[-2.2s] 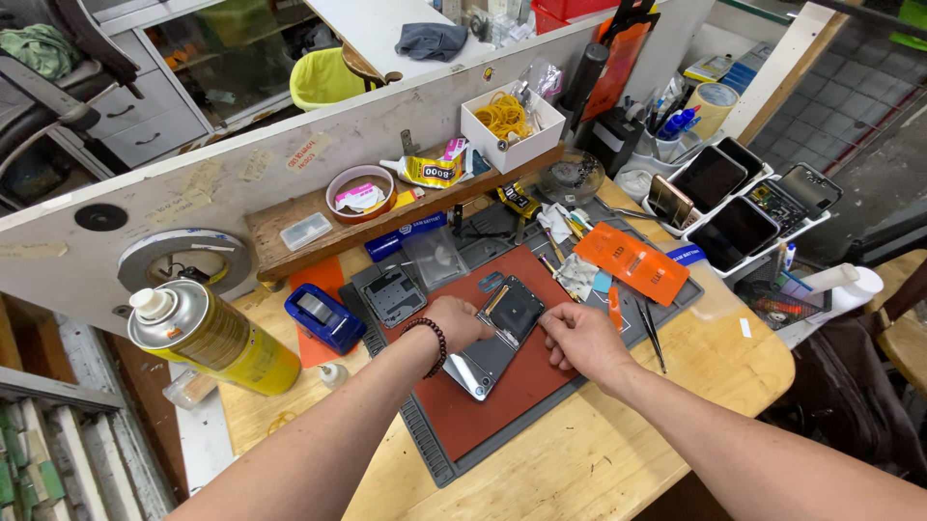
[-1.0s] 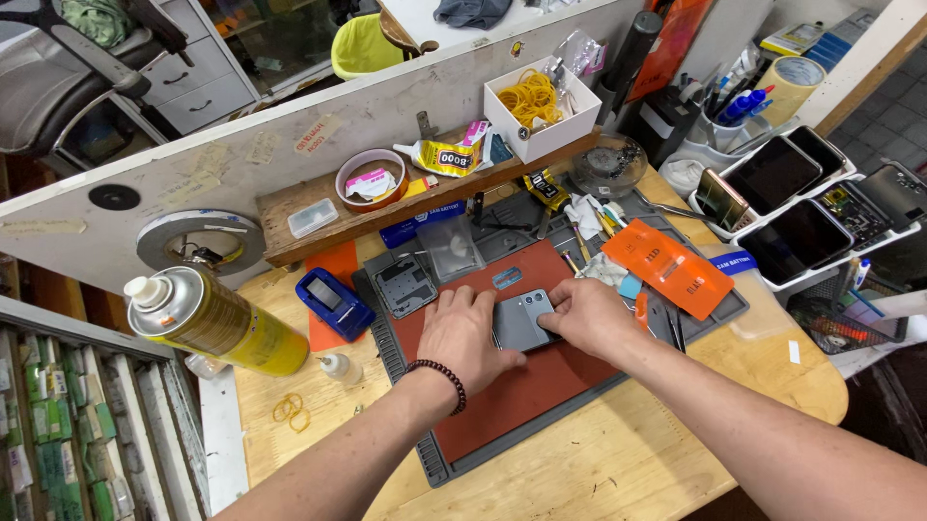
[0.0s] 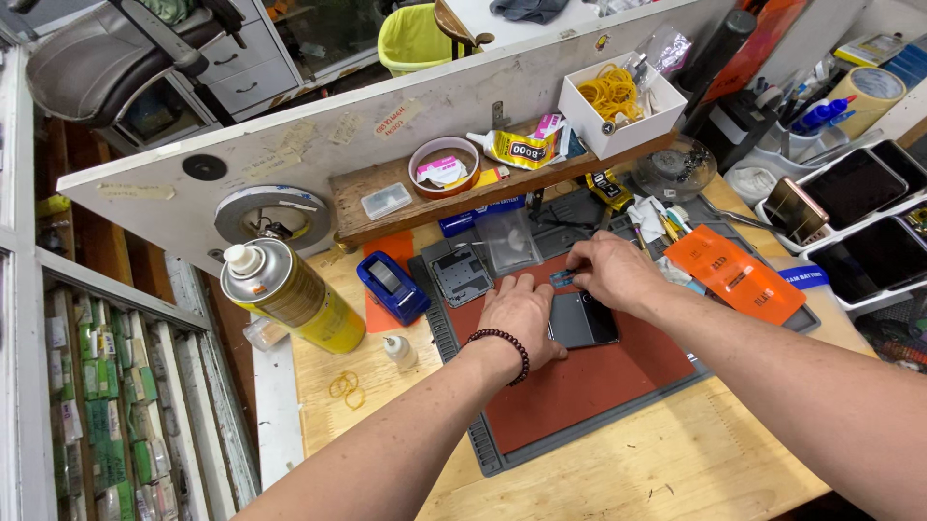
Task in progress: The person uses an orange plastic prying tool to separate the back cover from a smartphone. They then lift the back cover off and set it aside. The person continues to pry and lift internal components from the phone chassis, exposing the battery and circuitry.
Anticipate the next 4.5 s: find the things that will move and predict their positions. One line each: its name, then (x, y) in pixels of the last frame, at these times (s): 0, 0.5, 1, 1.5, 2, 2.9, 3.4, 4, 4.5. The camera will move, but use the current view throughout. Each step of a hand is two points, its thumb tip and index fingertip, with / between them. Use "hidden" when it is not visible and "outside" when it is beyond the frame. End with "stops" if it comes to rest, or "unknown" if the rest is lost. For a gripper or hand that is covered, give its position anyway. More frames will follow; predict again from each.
small dark razor blade: (563, 278) (588, 274) (578, 285) (567, 288) (557, 289) (555, 287) (570, 286) (573, 286) (603, 267)
right hand: (577, 284)/(575, 268) (597, 278)/(597, 268) (586, 286)/(589, 280) (571, 290)/(574, 283) (564, 292)/(565, 286) (563, 290)/(562, 281) (578, 289)/(577, 281) (583, 288)/(578, 281) (610, 265)/(616, 249)

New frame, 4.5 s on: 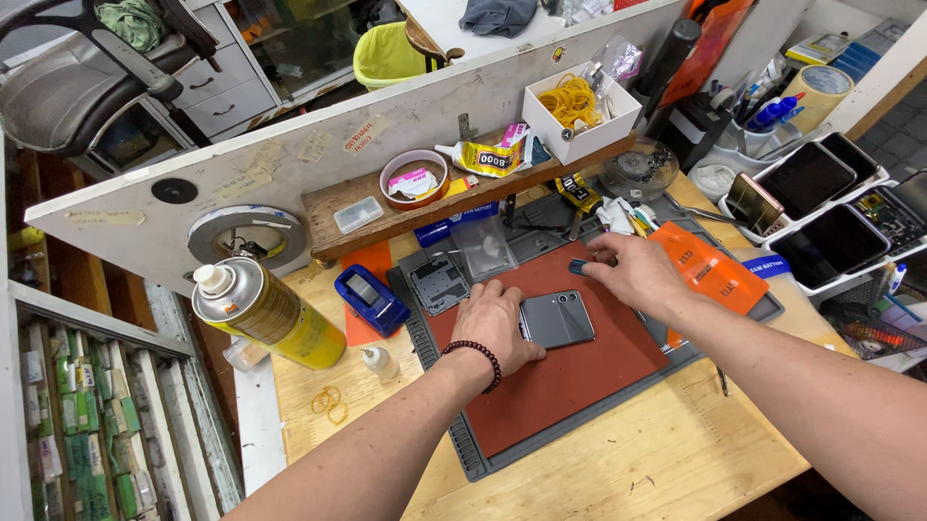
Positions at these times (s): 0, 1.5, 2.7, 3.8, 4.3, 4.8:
orange plastic prying sheet: (710, 274) (567, 252) (602, 259) (685, 250) (607, 296) (566, 296)
right hand: (587, 266)/(593, 250) (564, 255)/(555, 251) (616, 266)/(588, 265) (620, 249)/(600, 237) (562, 283)/(565, 279) (545, 295)/(546, 290)

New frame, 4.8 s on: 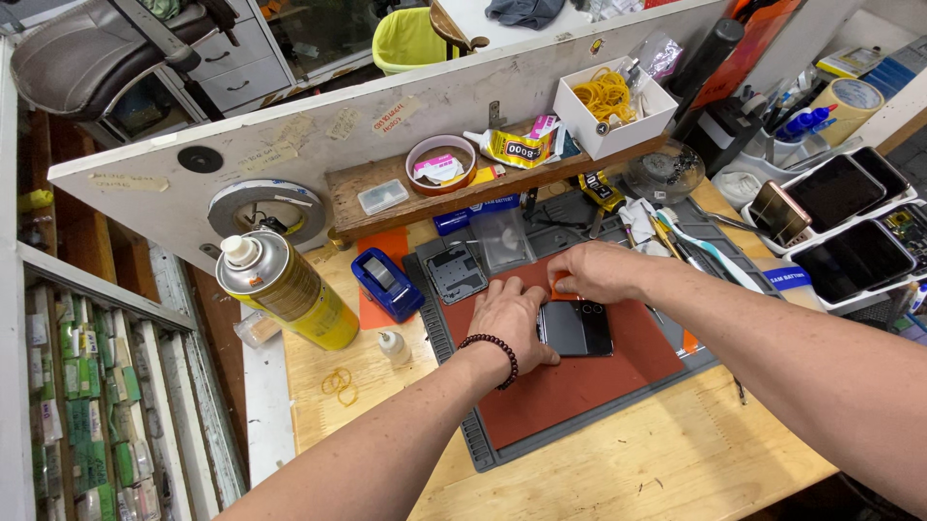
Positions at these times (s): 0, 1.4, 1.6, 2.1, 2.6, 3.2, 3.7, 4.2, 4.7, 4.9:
foldable smartphone: (546, 329) (546, 328) (544, 328) (541, 322) (544, 310) (543, 298) stops
gray phone back cover: (577, 329) (577, 329) (574, 327) (571, 318) (568, 300) (562, 284) stops
orange plastic prying sheet: (582, 294) (600, 294) (634, 296) (662, 303) (659, 304) (669, 319) (657, 341) (648, 353) (639, 366) (637, 366)
left hand: (557, 366)/(541, 301) (557, 367)/(544, 302) (556, 366)/(544, 302) (550, 357)/(532, 302) (559, 342)/(527, 293) (560, 326)/(521, 277) stops
right hand: (556, 292)/(558, 288) (586, 296)/(584, 294) (598, 296)/(591, 291) (597, 288)/(598, 282) (593, 277)/(595, 271) (598, 284)/(602, 283) (594, 291)/(601, 287) (580, 302)/(588, 299) (571, 311)/(578, 311) (569, 315)/(574, 313)

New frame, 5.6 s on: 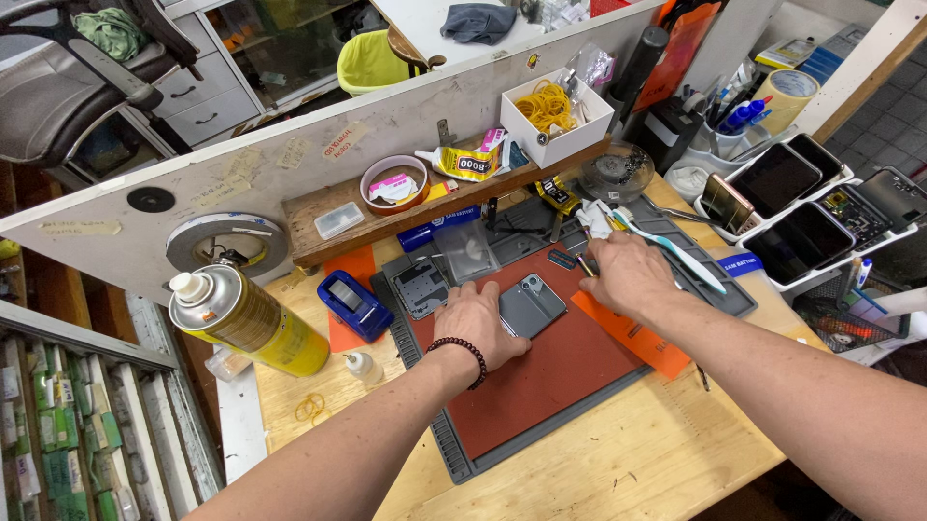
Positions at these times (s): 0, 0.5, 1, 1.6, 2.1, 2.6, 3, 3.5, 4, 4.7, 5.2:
foldable smartphone: (508, 317) (508, 321) (506, 319) (507, 321) (508, 327) (510, 344) (506, 333) stops
gray phone back cover: (530, 305) (529, 307) (529, 308) (546, 278) (543, 304) (532, 294) (520, 270) (525, 278) stops
left hand: (524, 348)/(493, 302) (525, 352)/(492, 309) (526, 352)/(492, 311) (528, 356)/(494, 312) (534, 358)/(495, 289) (539, 326)/(518, 286) (525, 269)/(516, 283) stops
right hand: (581, 287)/(592, 255) (558, 335)/(528, 272) (561, 337)/(535, 277) (557, 300)/(563, 287) (560, 336)/(567, 290) (554, 308)/(549, 261) (581, 280)/(570, 275) (563, 290)/(555, 277) (554, 303)/(536, 291) (563, 296)/(552, 293) (555, 301)/(549, 298)

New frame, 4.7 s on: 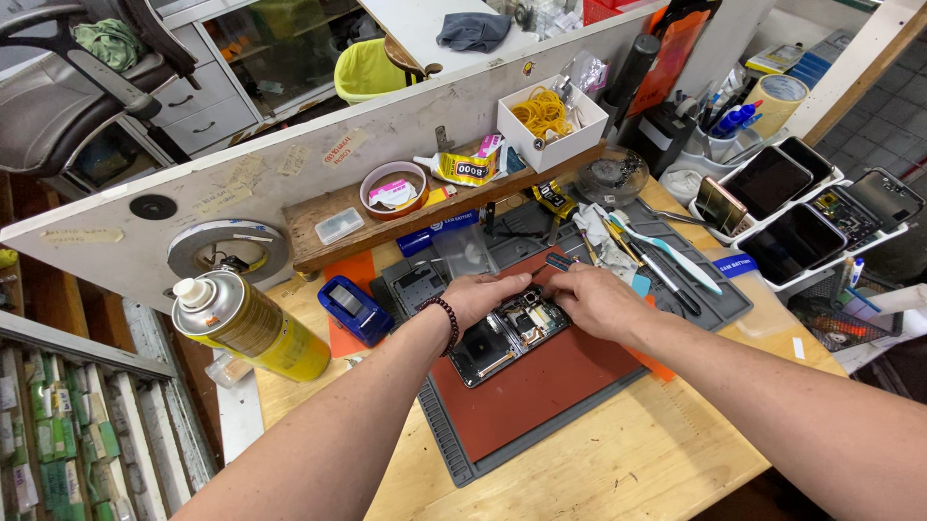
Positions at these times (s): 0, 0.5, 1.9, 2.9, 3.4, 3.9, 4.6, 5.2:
right hand: (561, 298)/(550, 296) (553, 304)/(548, 301) (569, 305)/(562, 309) (560, 308)/(543, 305) (562, 309)/(537, 305) (568, 292)/(568, 288) (557, 294)/(550, 284) (573, 245)/(555, 226)

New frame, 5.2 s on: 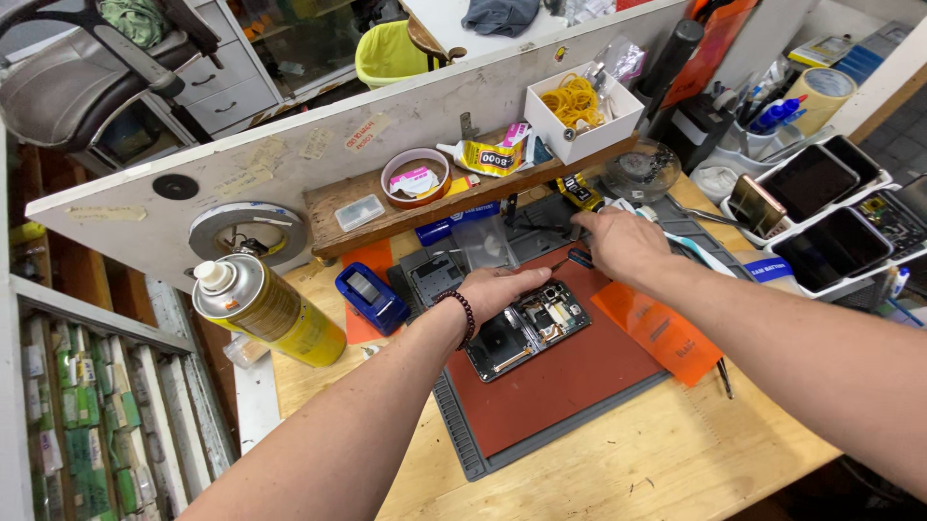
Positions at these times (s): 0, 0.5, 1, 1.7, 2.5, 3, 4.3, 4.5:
gray phone back cover: (547, 271) (548, 273) (545, 270) (545, 271) (546, 273) (528, 275) stops
flat metal pry tool: hidden hidden (620, 247) (597, 252) (581, 254) (605, 235) (589, 303) (592, 301)
left hand: (548, 272)/(527, 284) (550, 273)/(526, 287) (544, 270)/(536, 289) (544, 271)/(528, 288) (546, 272)/(525, 286) (535, 259)/(526, 284) (517, 292)/(516, 286) (512, 285)/(511, 281)
right hand: (595, 240)/(576, 220) (587, 216)/(586, 208) (613, 241)/(611, 239) (588, 254)/(592, 256) (576, 245)/(579, 247) (605, 226)/(607, 229) (555, 290)/(559, 288) (559, 289)/(571, 288)

